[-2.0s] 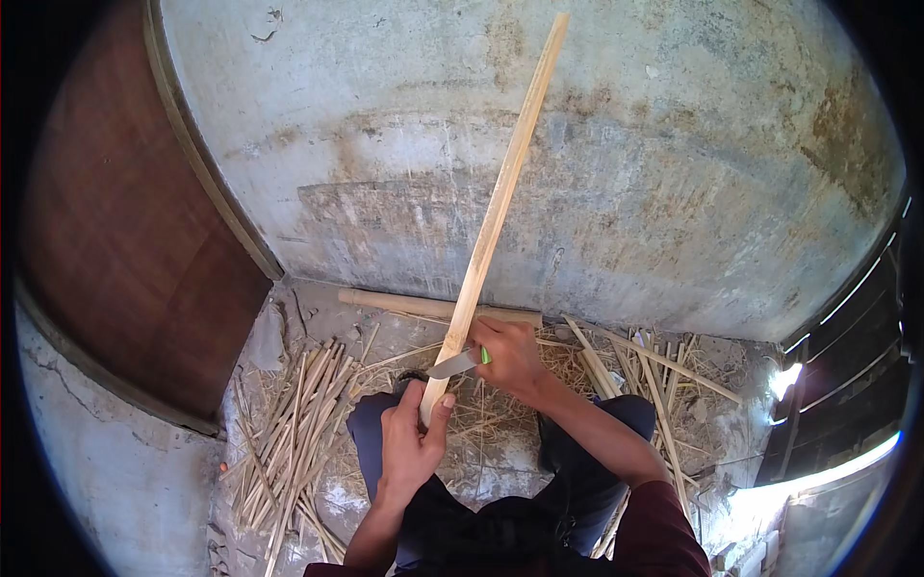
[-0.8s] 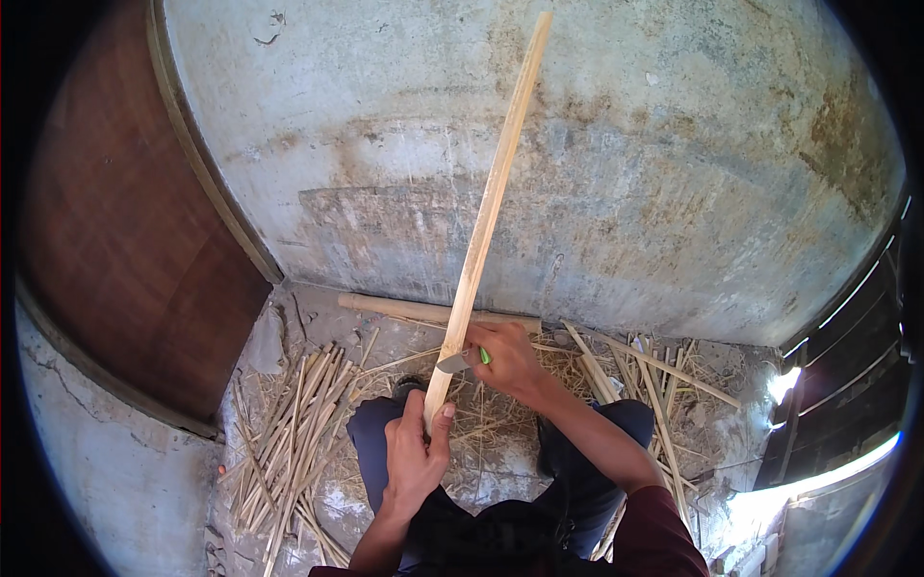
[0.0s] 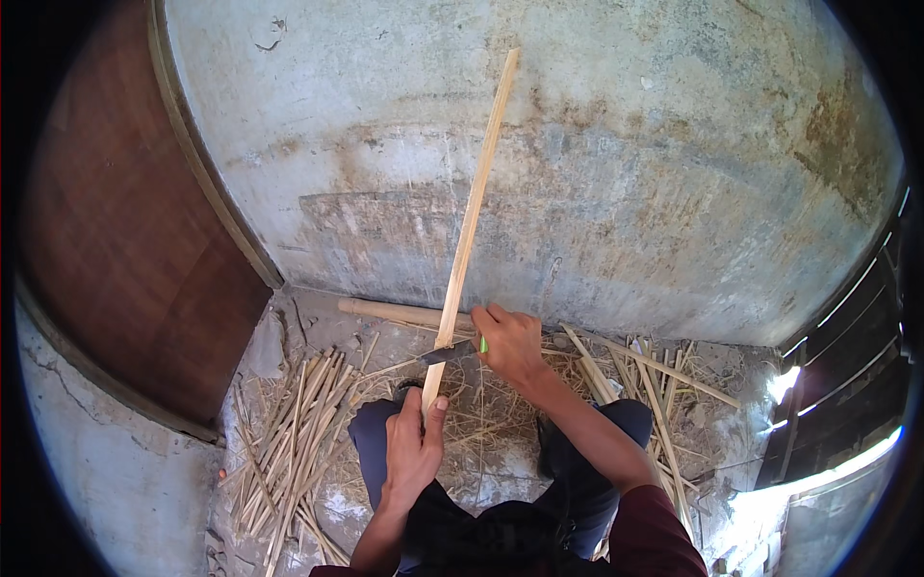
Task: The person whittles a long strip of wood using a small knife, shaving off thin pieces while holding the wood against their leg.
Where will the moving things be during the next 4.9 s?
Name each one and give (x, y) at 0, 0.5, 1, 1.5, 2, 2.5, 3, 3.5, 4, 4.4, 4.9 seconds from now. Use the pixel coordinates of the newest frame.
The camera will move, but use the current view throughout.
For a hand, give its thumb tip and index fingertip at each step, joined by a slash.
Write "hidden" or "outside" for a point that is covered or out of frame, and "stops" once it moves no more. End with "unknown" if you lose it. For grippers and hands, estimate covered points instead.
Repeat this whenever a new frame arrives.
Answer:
long pale bamboo strip: (466, 242) (480, 241) (482, 245) (467, 248) (481, 254) (483, 251) (526, 273) (532, 289) (536, 324) (467, 289) (459, 280)
small green-handled knife: (465, 348) (468, 361) (464, 367) (501, 310) (505, 328) (483, 361) (521, 320) (546, 295) (612, 259) (512, 348) (518, 299)
left hand: (442, 399)/(429, 412) (446, 403)/(432, 414) (452, 407)/(438, 414) (443, 412)/(430, 425) (445, 404)/(431, 418) (449, 407)/(436, 417) (460, 431)/(446, 437) (464, 445)/(447, 450) (458, 464)/(441, 469) (421, 439)/(408, 451) (420, 426)/(410, 433)
right hand: (479, 336)/(482, 326) (478, 347)/(479, 340) (465, 357)/(467, 341) (508, 299)/(505, 292) (506, 319)/(507, 318) (481, 346)/(485, 338) (519, 312)/(518, 300) (547, 285)/(547, 279) (599, 259)/(594, 267) (520, 370)/(521, 373) (519, 311)/(512, 313)

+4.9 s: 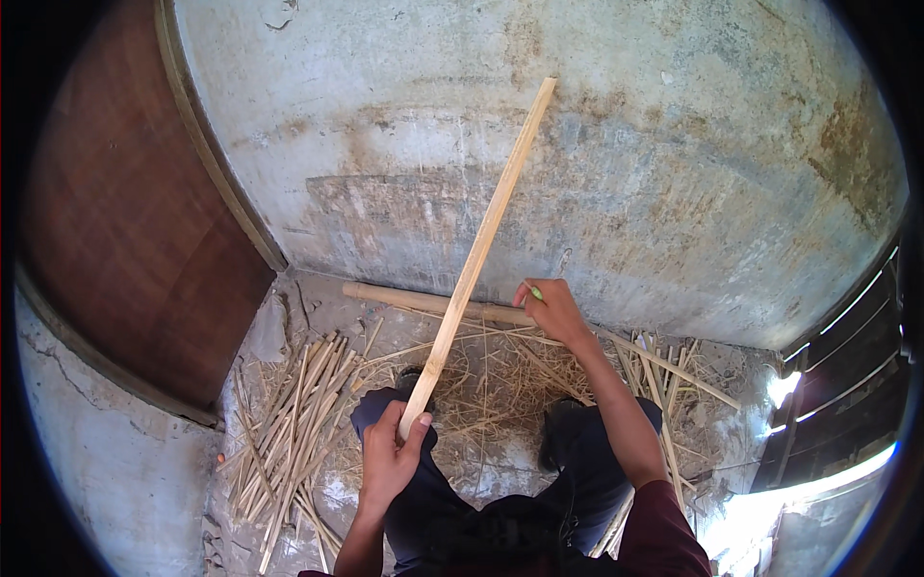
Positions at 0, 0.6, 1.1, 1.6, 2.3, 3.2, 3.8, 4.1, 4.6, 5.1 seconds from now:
long pale bamboo strip: (472, 267) (489, 245) (487, 249) (489, 245) (488, 239) (531, 277) (533, 325) (523, 328) (511, 366) (431, 303)
small green-handled knife: (530, 288) (466, 356) (475, 349) (481, 344) (523, 319) (532, 300) (596, 238) (597, 219) (636, 257) (666, 453)
left hand: (428, 417)/(416, 424) (442, 396)/(433, 398) (451, 400)/(441, 401) (453, 396)/(447, 398) (445, 404)/(442, 410) (469, 430)/(459, 432) (452, 471)/(442, 474) (445, 475)/(437, 477) (432, 493)/(422, 491) (391, 449)/(387, 454)
right hand: (530, 302)/(523, 302) (476, 353)/(470, 346) (482, 346)/(485, 333) (488, 329)/(494, 323) (525, 309)/(528, 306) (538, 293)/(539, 286) (600, 246)/(598, 242) (600, 230)/(596, 222) (621, 263)/(623, 274) (661, 459)/(658, 463)

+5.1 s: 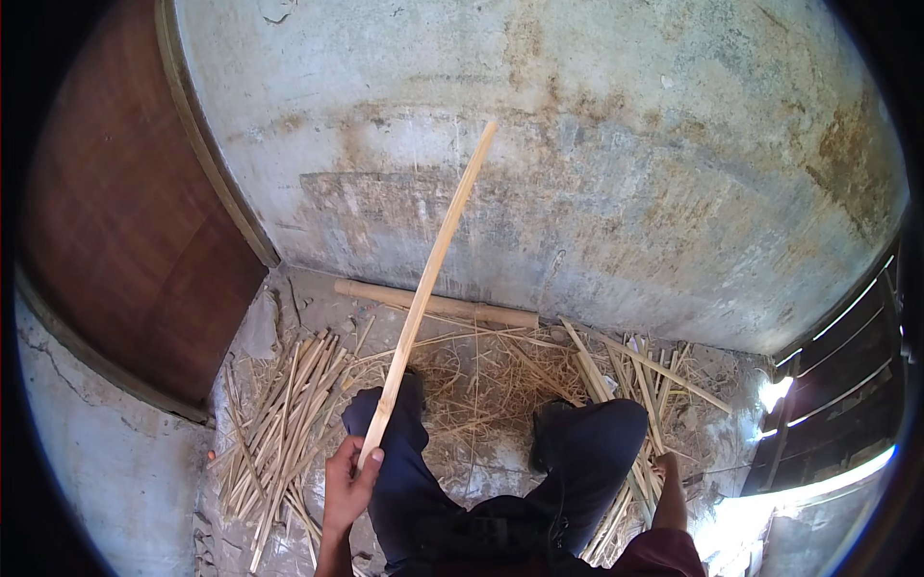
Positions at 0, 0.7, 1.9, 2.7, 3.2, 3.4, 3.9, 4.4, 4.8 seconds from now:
long pale bamboo strip: (419, 306) (491, 293) (495, 314) (492, 309) (501, 325) (495, 311) (494, 310) (490, 318) (490, 333)
small green-handled knife: (657, 454) (664, 299) (485, 367) (486, 364) (537, 300) (508, 343) (488, 362) (509, 323) (529, 302)
left hand: (379, 452)/(376, 457) (416, 402)/(441, 439) (472, 422)/(462, 402) (467, 420)/(452, 408) (460, 444)/(442, 433) (461, 428)/(438, 415) (464, 422)/(442, 412) (460, 431)/(440, 422) (453, 443)/(437, 439)
right hand: (652, 460)/(649, 464) (637, 306)/(623, 293) (485, 361)/(484, 353) (490, 362)/(496, 348) (544, 296)/(544, 295) (514, 330)/(516, 327) (492, 359)/(488, 347) (508, 327)/(511, 327) (535, 299)/(534, 299)

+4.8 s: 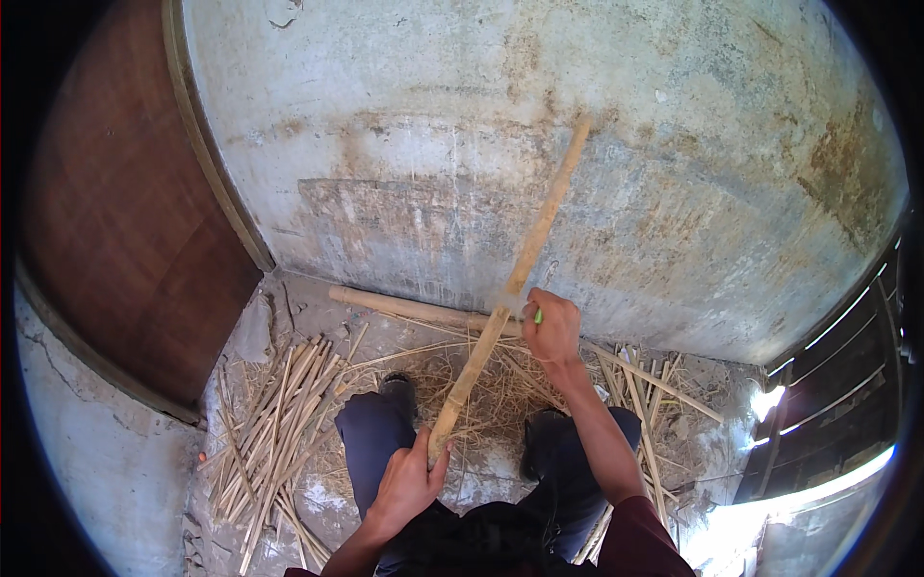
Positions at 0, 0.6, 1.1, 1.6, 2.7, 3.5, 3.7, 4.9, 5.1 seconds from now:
long pale bamboo strip: (488, 339) (502, 378) (527, 403) (465, 340) (486, 304) (468, 317) (477, 330) (500, 376) (485, 366)
small green-handled knife: (527, 310) (596, 264) (670, 272) (626, 324) (469, 392) (504, 327) (520, 297) (639, 238) (646, 301)
left hand: (449, 447)/(432, 442) (435, 488)/(418, 482) (442, 502)/(428, 487) (411, 466)/(417, 472) (429, 438)/(428, 447) (430, 438)/(421, 439) (431, 450)/(424, 452) (419, 491)/(412, 489) (411, 479)/(402, 480)
right hand: (533, 307)/(532, 307) (594, 267)/(592, 268) (662, 265)/(653, 274) (625, 296)/(636, 301) (475, 382)/(476, 373) (506, 332)/(510, 330) (531, 299)/(532, 301) (632, 241)/(633, 243) (632, 298)/(634, 305)

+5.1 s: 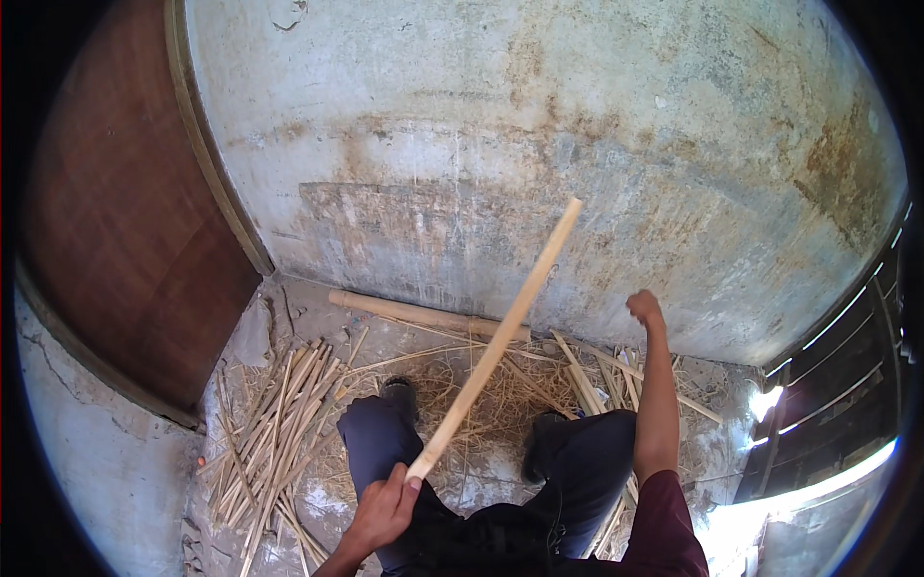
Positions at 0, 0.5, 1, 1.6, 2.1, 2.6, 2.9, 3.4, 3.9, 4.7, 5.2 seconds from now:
long pale bamboo strip: (484, 369) (469, 332) (501, 335) (520, 308) (515, 325) (499, 332) (493, 336) (495, 325) (497, 332) (503, 348) (489, 368)
small green-handled knife: (638, 303) (597, 301) (575, 298) (573, 285) (565, 295) (543, 302) (532, 307) (493, 360) (482, 373) (522, 323) (533, 315)
left hand: (414, 483)/(404, 484) (414, 441)/(404, 456) (451, 425)/(440, 431) (464, 396)/(451, 406) (460, 409)/(447, 415) (479, 419)/(447, 396) (477, 397)/(460, 379) (471, 393)/(471, 391) (481, 394)/(479, 394) (473, 412)/(468, 405) (457, 434)/(452, 424)
right hand: (625, 301)/(627, 307) (594, 324)/(584, 327) (552, 310)/(531, 294) (543, 304)/(522, 289) (536, 305)/(517, 301) (522, 313)/(505, 311) (519, 320)/(507, 316) (499, 367)/(497, 360) (494, 374)/(492, 366) (533, 330)/(533, 325) (541, 322)/(540, 317)

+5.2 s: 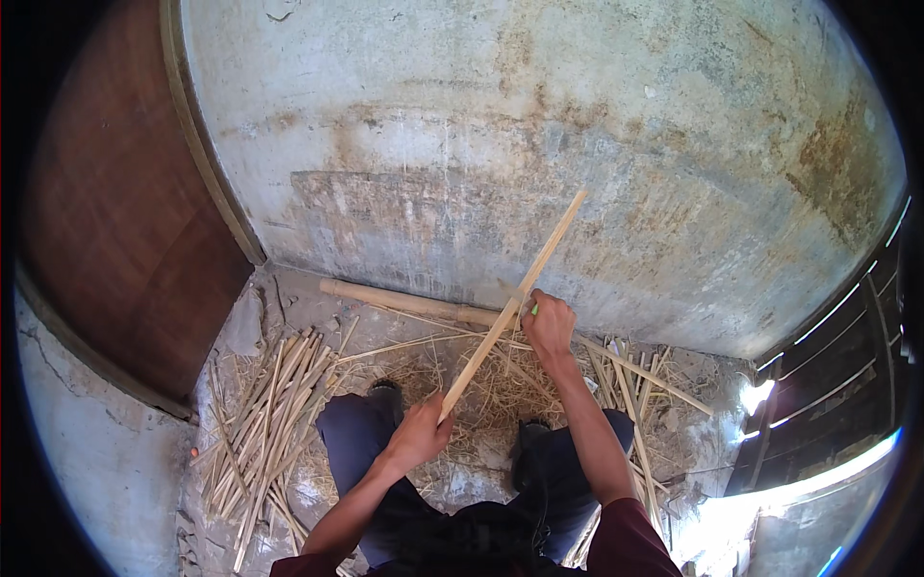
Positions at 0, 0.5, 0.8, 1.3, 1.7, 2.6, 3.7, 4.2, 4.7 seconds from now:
long pale bamboo strip: (481, 352) (476, 387) (476, 398) (480, 331) (489, 321) (447, 310) (429, 309) (427, 316) (426, 322)
small green-handled knife: (525, 300) (572, 273) (599, 277) (581, 322) (532, 361) (542, 304) (452, 306) (425, 357) (424, 362)
left hand: (447, 418)/(443, 408) (431, 459)/(428, 443) (428, 467)/(425, 453) (462, 404)/(442, 405) (482, 401)/(453, 397) (439, 348)/(443, 359) (413, 341)/(418, 360) (429, 388)/(416, 384) (428, 389)/(428, 382)
right hand: (534, 308)/(533, 303) (576, 283)/(574, 278) (602, 278)/(600, 277) (570, 305)/(568, 305) (524, 369)/(523, 372) (539, 300)/(553, 289) (462, 323)/(464, 311) (436, 371)/(437, 366) (435, 376)/(432, 373)

